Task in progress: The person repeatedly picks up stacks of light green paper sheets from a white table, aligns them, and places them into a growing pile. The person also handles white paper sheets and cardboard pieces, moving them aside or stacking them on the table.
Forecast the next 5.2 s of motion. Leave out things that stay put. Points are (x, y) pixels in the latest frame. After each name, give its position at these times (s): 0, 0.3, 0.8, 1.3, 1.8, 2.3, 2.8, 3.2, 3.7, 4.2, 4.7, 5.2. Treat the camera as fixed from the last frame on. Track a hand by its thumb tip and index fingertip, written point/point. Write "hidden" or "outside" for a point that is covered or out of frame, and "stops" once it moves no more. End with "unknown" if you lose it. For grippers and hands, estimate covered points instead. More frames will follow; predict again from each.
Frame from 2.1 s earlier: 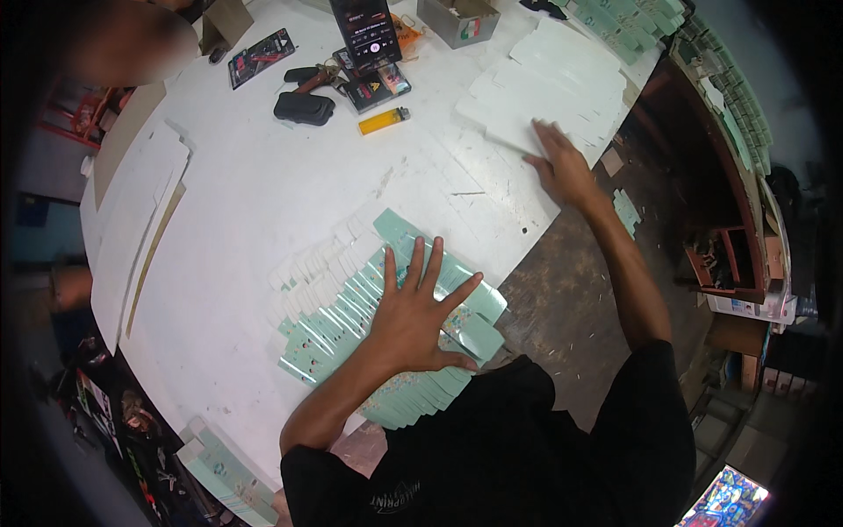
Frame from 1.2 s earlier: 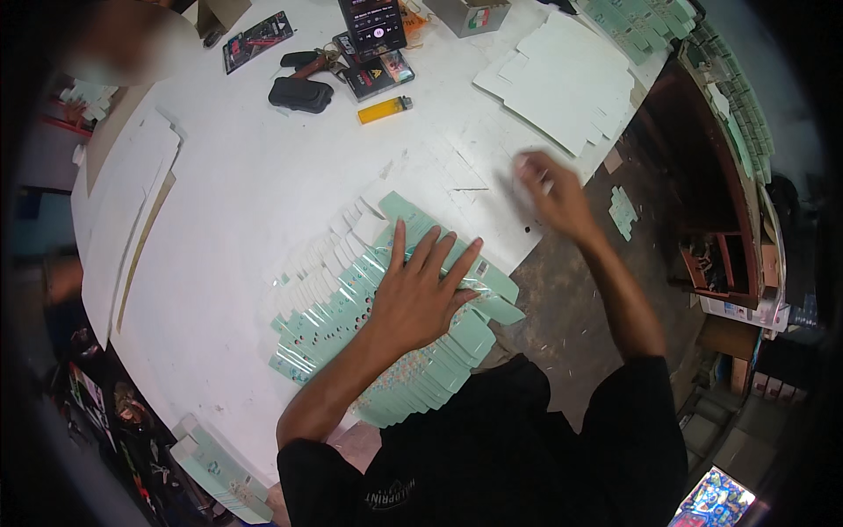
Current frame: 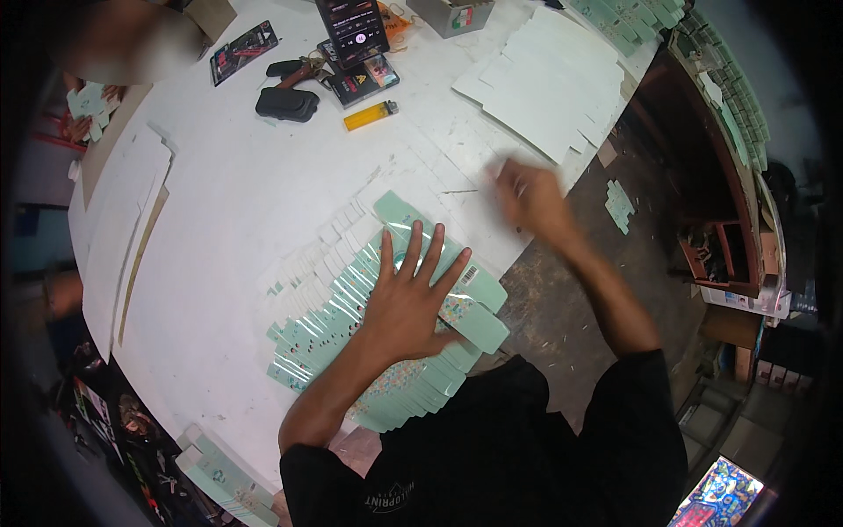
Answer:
fanned pile of green carton blanks: (375, 327) (377, 323) (380, 325) (380, 321) (381, 322) (381, 323) (381, 321) (381, 322) (383, 322) (380, 317) (351, 319) (346, 335)
green and white carton blank: (544, 83) (475, 165) (443, 266) hidden hidden hidden hidden hidden hidden hidden hidden hidden
green and white carton blank: hidden (554, 78) (554, 78) (455, 237) (446, 267) hidden hidden hidden hidden hidden hidden hidden
green and white carton blank: hidden hidden hidden (555, 77) (476, 162) (446, 267) (437, 270) hidden hidden hidden hidden hidden
green and white carton blank: hidden hidden hidden hidden (556, 75) (556, 75) (489, 153) (443, 273) hidden hidden hidden hidden
green and white carton blank: hidden hidden hidden hidden hidden hidden (547, 107) (519, 132) (448, 244) (429, 269) hidden hidden
left hand: (450, 318)/(471, 255) (462, 303)/(462, 262) (464, 319)/(464, 253) (449, 297)/(468, 250) (476, 327)/(462, 268) (452, 313)/(463, 248) (463, 300)/(454, 248) (474, 306)/(446, 258) (470, 304)/(445, 233) (451, 299)/(432, 243) (385, 266)/(366, 234) (384, 242)/(372, 217)
right hand: (498, 180)/(503, 160) (505, 186)/(492, 159) (517, 163)/(512, 140) (470, 232)/(462, 219) (507, 173)/(498, 146) (494, 196)/(489, 192) (495, 179)/(496, 154) (507, 182)/(514, 154) (465, 230)/(468, 230) (466, 304)/(459, 281) (399, 344)/(378, 254) (386, 339)/(355, 247)

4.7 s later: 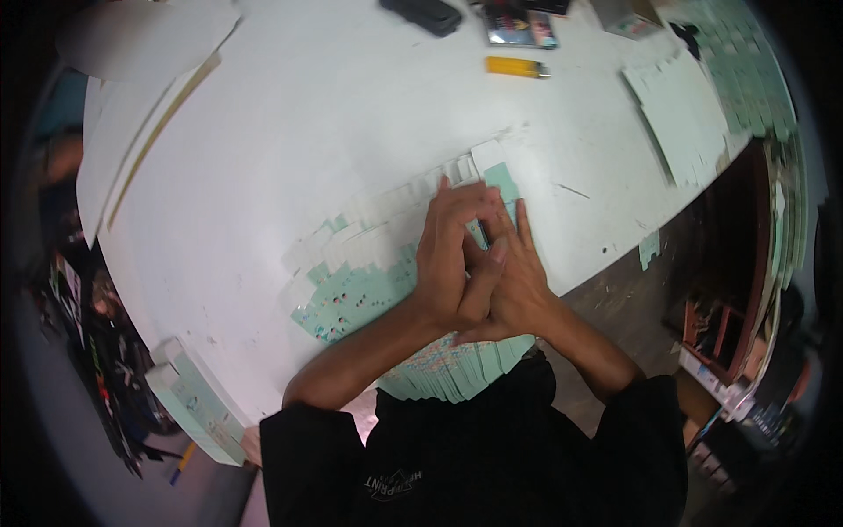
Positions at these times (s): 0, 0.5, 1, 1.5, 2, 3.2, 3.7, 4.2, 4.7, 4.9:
fanned pile of green carton blanks: (421, 283) (404, 297) (417, 298) (425, 298) (441, 300) (438, 290) (406, 313) stops
stack of white carton blanks: (678, 119) (678, 119) (678, 119) (678, 119) (678, 119) (639, 127) (731, 168) (758, 212) stops
green and white carton blank: hidden hidden hidden hidden hidden hidden (658, 149) (533, 176) (481, 264) hidden
green and white carton blank: hidden hidden hidden hidden hidden hidden hidden hidden (568, 183) (532, 192)
left hand: (488, 243)/(484, 201) (515, 225)/(504, 187) (410, 312)/(363, 246) (454, 314)/(429, 219) (516, 295)/(531, 219) (508, 297)/(518, 244) (490, 294)/(475, 245) (471, 278)/(507, 234) (496, 318)/(505, 256) (497, 295)/(503, 260)
right hand: (460, 323)/(466, 216) (437, 307)/(446, 200) (434, 298)/(448, 198) (428, 302)/(446, 201) (535, 245)/(537, 185) (677, 111)/(689, 96) (617, 197)/(629, 175) (539, 230)/(548, 204) (592, 215)/(605, 194) (554, 226)/(559, 213)

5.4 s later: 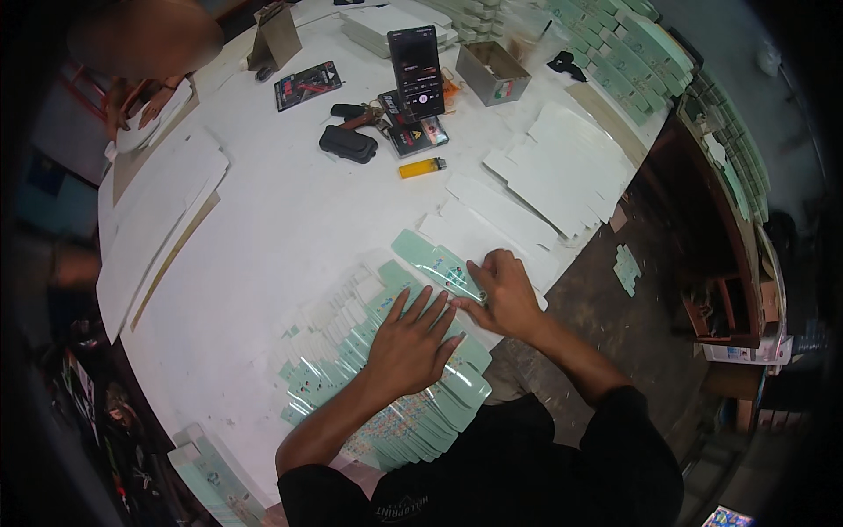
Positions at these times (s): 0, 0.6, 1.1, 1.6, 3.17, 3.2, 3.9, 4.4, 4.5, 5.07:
green and white carton blank: (454, 274) (444, 328) (441, 325) hidden hidden hidden hidden hidden hidden hidden
green and white carton blank: (501, 231) (475, 251) (476, 271) (465, 252) (441, 340) (437, 339) hidden hidden hidden hidden
green and white carton blank: hidden hidden (519, 213) (551, 171) (510, 220) (491, 237) (450, 324) hidden hidden hidden
green and white carton blank: hidden hidden hidden hidden hidden hidden (522, 207) (446, 330) (451, 332) hidden
green and white carton blank: hidden hidden hidden hidden hidden hidden hidden (559, 175) (559, 175) (466, 290)
left hand: (455, 340)/(453, 306) (454, 376)/(456, 306) (461, 350)/(453, 304) (446, 345)/(441, 315) (461, 367)/(455, 326) (460, 363)/(454, 327) (463, 371)/(469, 316) (438, 357)/(462, 307) (446, 369)/(466, 313) (453, 353)/(472, 310)
right hand: (464, 295)/(470, 264) (469, 308)/(471, 286) (554, 234)/(565, 197) (478, 282)/(485, 248) (523, 243)/(526, 221) (515, 254)/(517, 230) (535, 239)/(535, 210) (464, 306)/(462, 297) (496, 267)/(496, 257) (473, 285)/(469, 264)

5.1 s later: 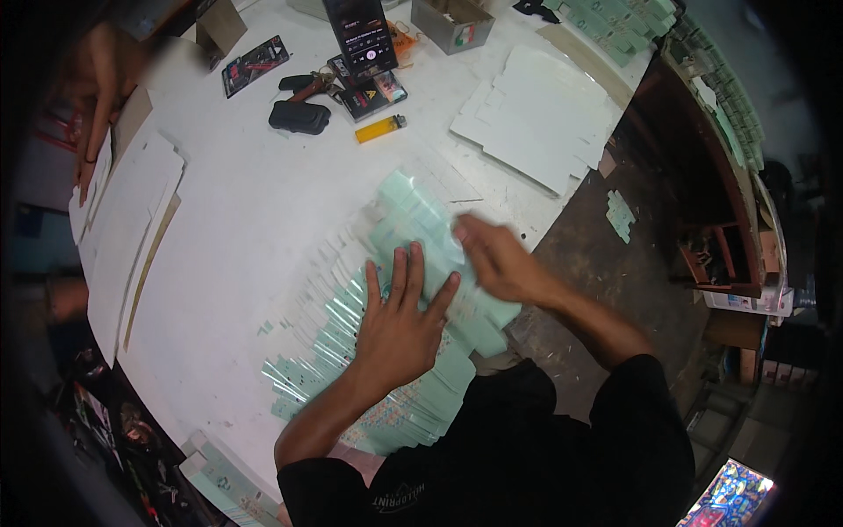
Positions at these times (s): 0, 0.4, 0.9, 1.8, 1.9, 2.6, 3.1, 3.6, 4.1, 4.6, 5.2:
green and white carton blank: (441, 257) (430, 292) (427, 304) hidden hidden hidden hidden hidden hidden hidden hidden
green and white carton blank: (537, 119) (531, 116) (470, 193) (427, 296) (423, 295) hidden hidden hidden hidden hidden hidden
green and white carton blank: hidden hidden hidden (446, 190) (444, 209) (434, 297) (426, 297) hidden hidden hidden hidden
green and white carton blank: hidden hidden hidden hidden hidden (545, 103) (449, 209) (438, 294) hidden hidden hidden
green and white carton blank: hidden hidden hidden hidden hidden hidden hidden (498, 169) (439, 209) (433, 281) hidden
left hand: (438, 326)/(452, 277) (442, 339)/(456, 286) (443, 338)/(457, 292) (452, 328)/(454, 286) (452, 326)/(453, 285) (436, 335)/(454, 277) (455, 327)/(454, 292) (463, 358)/(464, 284) (452, 327)/(459, 279) (468, 347)/(450, 289) (442, 317)/(437, 282)
right hand: (450, 250)/(444, 227) (531, 177)/(534, 146) (483, 221)/(488, 191) (477, 219)/(469, 194) (478, 229)/(473, 201) (452, 274)/(451, 268) (490, 216)/(479, 185) (477, 237)/(475, 212) (464, 226)/(462, 200) (496, 226)/(493, 188) (467, 233)/(468, 199)

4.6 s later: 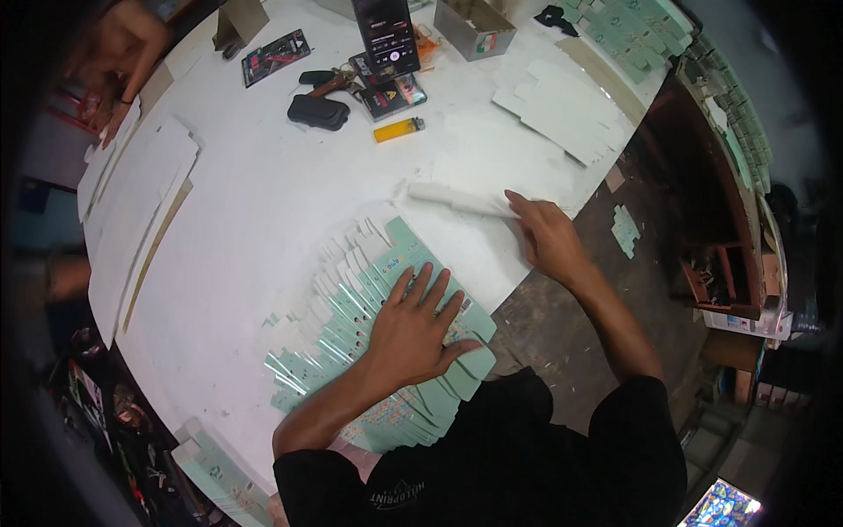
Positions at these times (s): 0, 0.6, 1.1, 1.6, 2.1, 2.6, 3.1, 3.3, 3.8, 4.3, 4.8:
green and white carton blank: (474, 204) (472, 205) (440, 296) (434, 293) hidden hidden hidden hidden hidden hidden hidden
green and white carton blank: hidden hidden (568, 113) (487, 185) (449, 293) hidden hidden hidden hidden hidden hidden
green and white carton blank: hidden hidden hidden (558, 115) (559, 118) (464, 211) (457, 295) (454, 296) hidden hidden hidden
green and white carton blank: hidden hidden hidden hidden hidden (533, 172) (533, 172) (520, 239) (485, 209) (438, 291) hidden
green and white carton blank: hidden hidden hidden hidden hidden hidden hidden hidden hidden (563, 109) (470, 183)
left hand: (471, 350)/(457, 292) (448, 319)/(445, 285) (435, 336)/(461, 277) (448, 321)/(455, 288) (465, 358)/(464, 284) (448, 316)/(464, 271) (451, 334)/(460, 280) (472, 347)/(457, 285) (455, 319)/(450, 271) stops
right hand: (505, 233)/(505, 196) (477, 238)/(479, 205) (453, 273)/(452, 268) (500, 204)/(498, 181) (542, 166)/(544, 136) (467, 234)/(481, 190) (483, 254)/(487, 246) (481, 268)/(513, 251) (487, 239)/(495, 204) (491, 209)/(494, 198) (478, 211)/(484, 178)

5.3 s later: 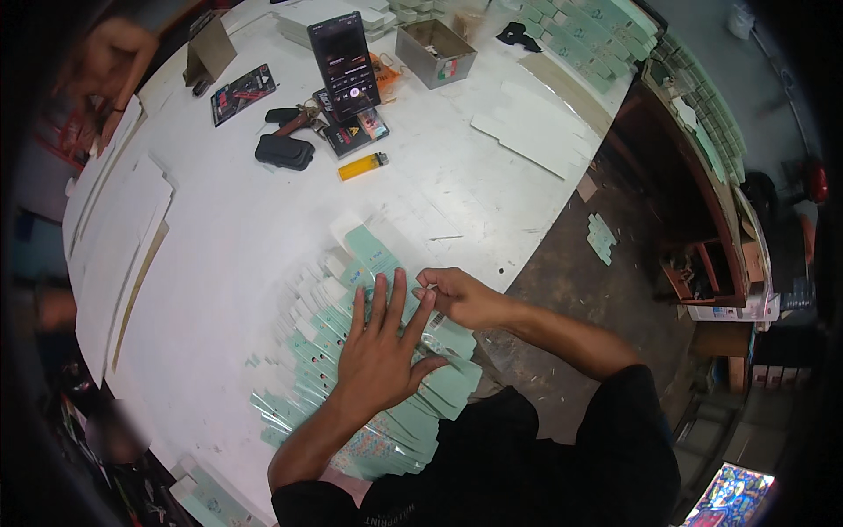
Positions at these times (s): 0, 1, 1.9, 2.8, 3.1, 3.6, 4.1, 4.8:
fanned pile of green carton blanks: (358, 369) (362, 372) (353, 370) (336, 387) (329, 389) (339, 397) stops
green and white carton blank: (408, 287) (418, 322) hidden hidden hidden hidden hidden hidden
left hand: (444, 359)/(425, 290) (432, 348)/(406, 318) (431, 343)/(410, 299) (362, 287)/(338, 264) (363, 298)/(340, 279) (379, 352)/(325, 309) (335, 397)/(277, 374) (282, 450)/(283, 448)
right hand: (416, 297)/(412, 301) (539, 164)/(545, 136) (435, 325)/(431, 307) (390, 391)/(349, 315) (367, 379)/(329, 306) (355, 356)/(318, 296) (340, 359)/(315, 295) (345, 360)/(319, 292)

